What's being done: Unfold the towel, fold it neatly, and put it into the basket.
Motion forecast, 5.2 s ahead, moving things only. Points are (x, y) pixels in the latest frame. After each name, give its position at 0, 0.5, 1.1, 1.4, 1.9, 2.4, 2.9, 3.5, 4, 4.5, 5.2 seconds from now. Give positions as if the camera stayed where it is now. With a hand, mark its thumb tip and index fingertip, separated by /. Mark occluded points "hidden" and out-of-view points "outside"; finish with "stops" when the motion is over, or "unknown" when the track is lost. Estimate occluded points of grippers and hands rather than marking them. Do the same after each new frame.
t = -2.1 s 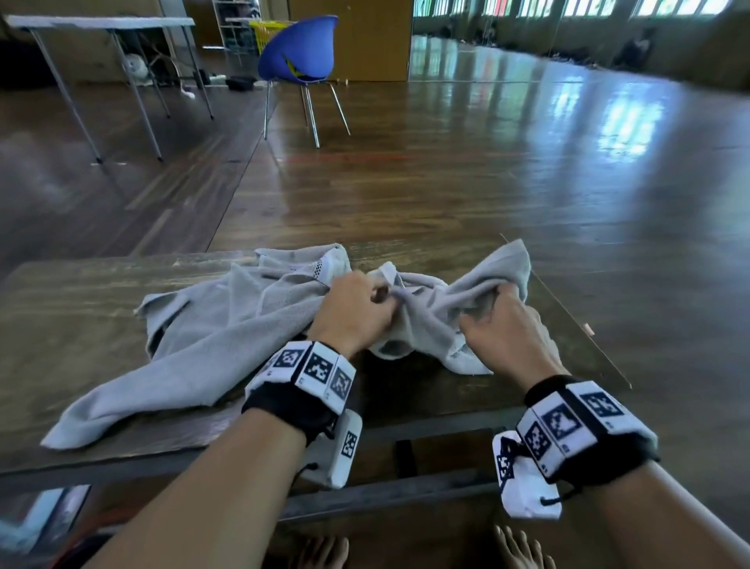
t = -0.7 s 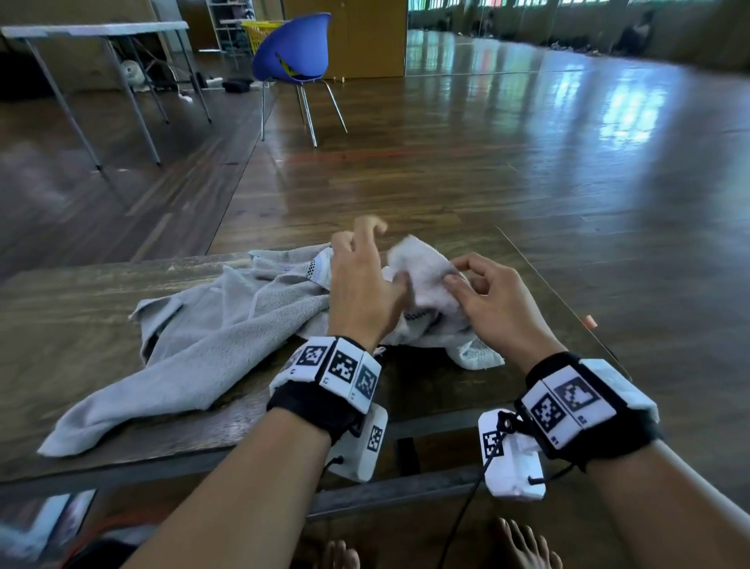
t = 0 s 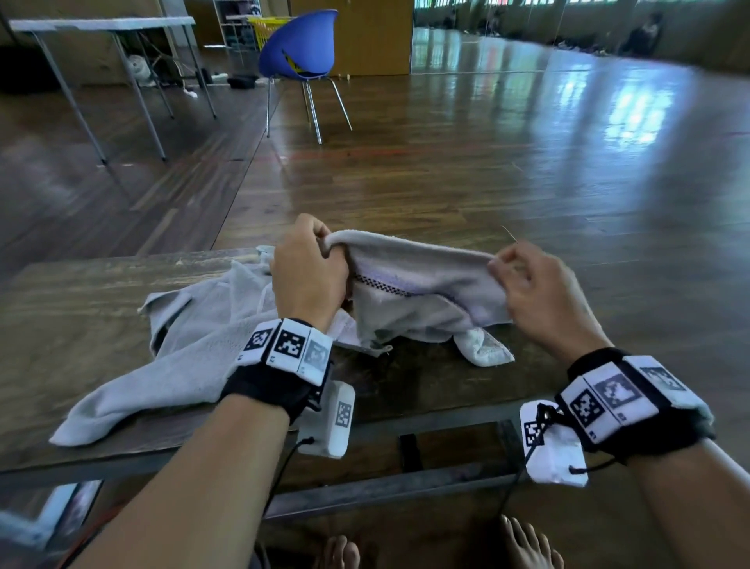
light grey towel with checkered stripe: (420, 287) (431, 307) (415, 326) (410, 328) (420, 294) (414, 210) (442, 227) (447, 283) (445, 334) (450, 348) (458, 346)
left hand: (330, 243)/(330, 241) (336, 262)/(334, 272) (348, 327)/(348, 318) (365, 313)/(347, 318) (402, 271)/(389, 284) (337, 209)/(342, 199) (368, 215)/(374, 210) (366, 310)/(356, 318) (354, 378)/(344, 387) (364, 329)/(339, 347) (365, 300)/(345, 319)
right hand: (489, 258)/(489, 272) (529, 289)/(538, 316) (445, 345)/(442, 349) (442, 314)/(436, 313) (430, 264)/(442, 278) (491, 184)/(485, 180) (518, 206)/(524, 200) (575, 319)/(560, 312) (572, 378)/(570, 385) (563, 351)/(570, 368) (562, 307)/(555, 325)

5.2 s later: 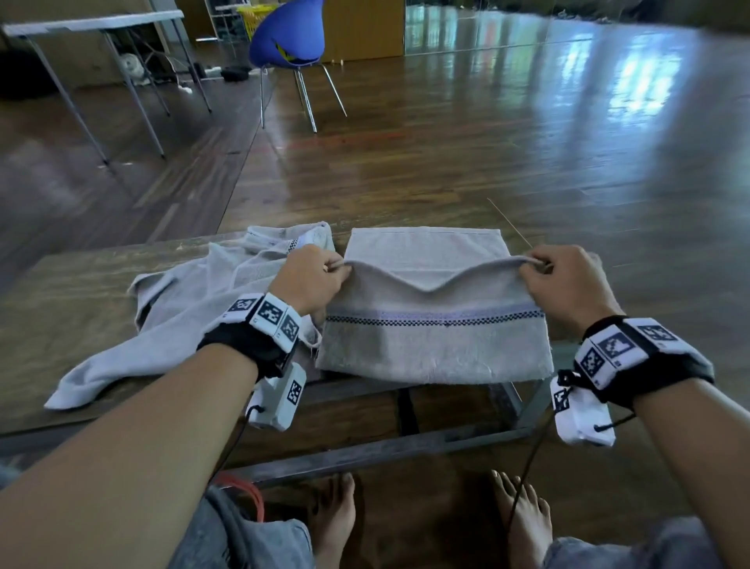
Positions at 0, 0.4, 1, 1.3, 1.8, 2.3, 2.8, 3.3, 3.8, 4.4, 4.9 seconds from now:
light grey towel with checkered stripe: (434, 303) (429, 326) (432, 320) (430, 316) (427, 314) (429, 322) (431, 309) (433, 318) (431, 319) (433, 194) (428, 286)
left hand: (347, 265)/(327, 282) (350, 302)/(335, 311) (350, 287)/(336, 285) (341, 271)/(330, 278) (339, 272)/(327, 281) (346, 286)/(346, 284) (344, 278)/(341, 271) (340, 281)/(335, 269) (335, 272)/(333, 266) (326, 123)/(319, 118) (339, 319)/(331, 310)
right hand: (528, 262)/(523, 279) (515, 300)/(532, 314) (518, 286)/(528, 302) (509, 266)/(500, 273) (504, 261)/(504, 274) (493, 282)/(495, 283) (506, 251)/(502, 248) (527, 269)/(522, 255) (525, 270)/(525, 265) (578, 132)/(579, 125) (541, 320)/(544, 320)

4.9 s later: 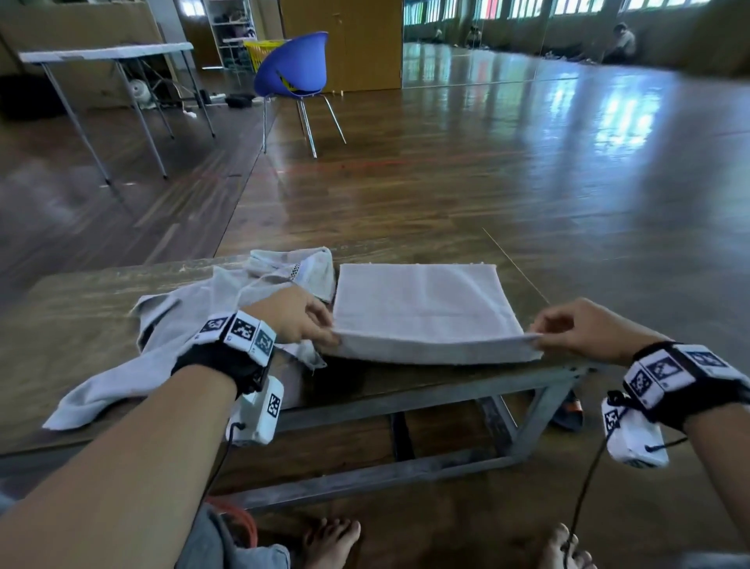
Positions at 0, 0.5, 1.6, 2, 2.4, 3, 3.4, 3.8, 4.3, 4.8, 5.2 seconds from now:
light grey towel with checkered stripe: (425, 312) (439, 336) (436, 329) (430, 326) (421, 237) (413, 306) (411, 305) (410, 307) (419, 340) stops
left hand: (339, 343)/(331, 334) (353, 318)/(342, 324) (357, 302)/(351, 300) (350, 294)/(348, 288) (319, 238)/(319, 229) (339, 319)/(317, 329) (314, 318)/(305, 317) (360, 311)/(360, 310) (413, 343)/(410, 313) (405, 367)/(397, 309) (393, 373)/(383, 309)
right hand: (533, 346)/(536, 347) (533, 328)/(537, 335) (512, 299)/(505, 289) (518, 298)/(508, 294) (529, 253)/(522, 237) (498, 317)/(513, 334) (508, 318)/(507, 314) (460, 330)/(453, 321) (418, 346)/(410, 324) (421, 362)/(428, 314) (437, 357)/(461, 307)

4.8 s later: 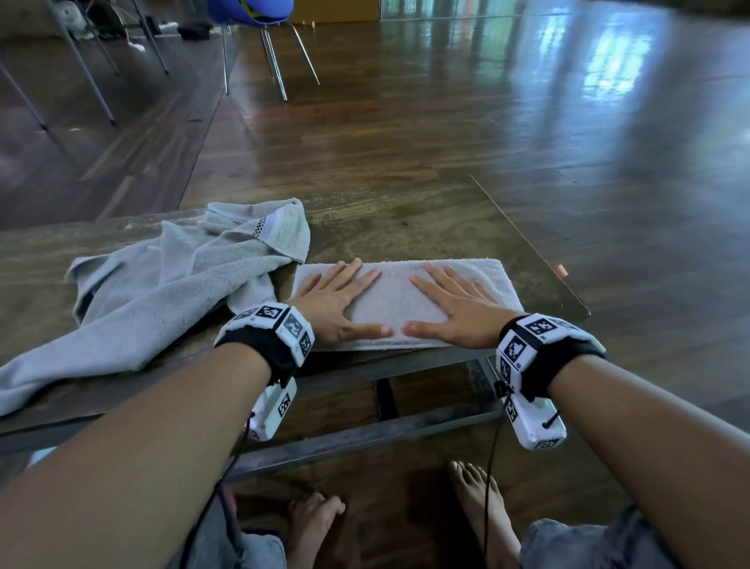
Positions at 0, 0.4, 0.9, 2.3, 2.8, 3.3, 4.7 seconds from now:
light grey towel with checkered stripe: (401, 302) (403, 302) (393, 304) (412, 277) (426, 260) (420, 304) (407, 293)
left hand: (389, 333)/(378, 269) (375, 340)/(363, 268) (368, 295)/(348, 263) (375, 311)/(363, 306) (405, 318)/(396, 305) (389, 280)/(365, 302) (400, 295)/(394, 274)
right hand: (406, 327)/(413, 273) (424, 321)/(449, 264) (417, 286)/(429, 284) (453, 336)/(436, 319) (467, 252)/(465, 267) (450, 261)/(460, 284) (461, 273)/(468, 288)

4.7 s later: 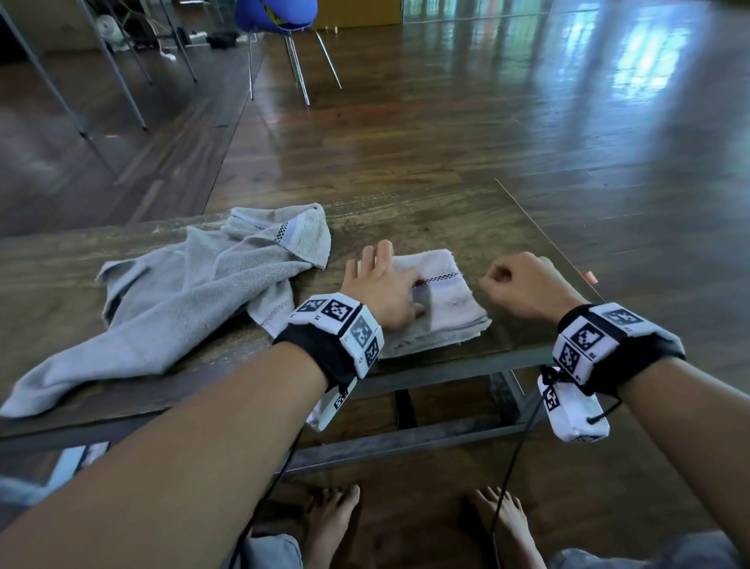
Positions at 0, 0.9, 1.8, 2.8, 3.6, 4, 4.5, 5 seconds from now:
light grey towel with checkered stripe: (429, 302) (414, 292) (414, 298) (402, 295) outside outside outside outside
left hand: (422, 303)/(415, 281) (460, 322)/(457, 321) (399, 296)/(399, 265) (390, 273)/(378, 264) outside outside outside outside
right hand: (486, 282)/(494, 298) (454, 288)/(443, 272) (402, 314)/(431, 262) (420, 284)/(454, 246) outside outside/(23, 507) outside outside

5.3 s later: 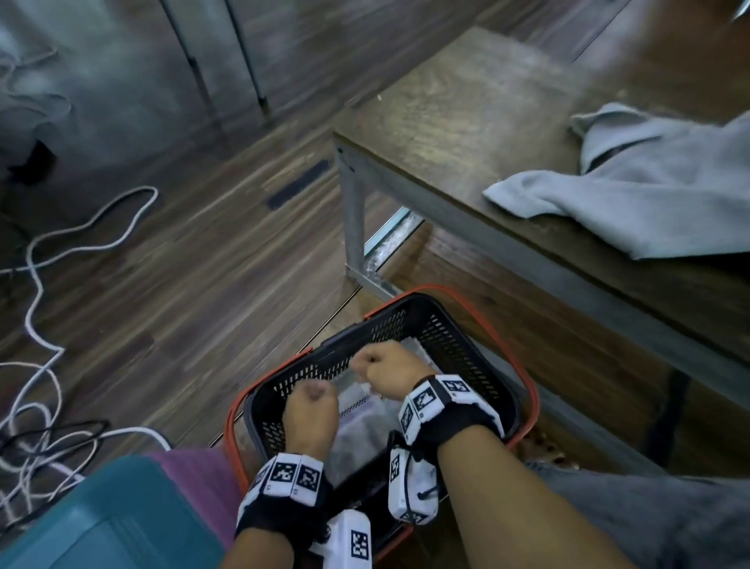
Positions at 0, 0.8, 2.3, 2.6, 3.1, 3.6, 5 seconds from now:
light grey towel with checkered stripe: (656, 205) (703, 214) outside outside outside outside outside
left hand: (329, 390)/(331, 389) (639, 254)/(626, 249) outside outside outside outside outside
right hand: (357, 364)/(348, 374) outside outside outside outside outside outside

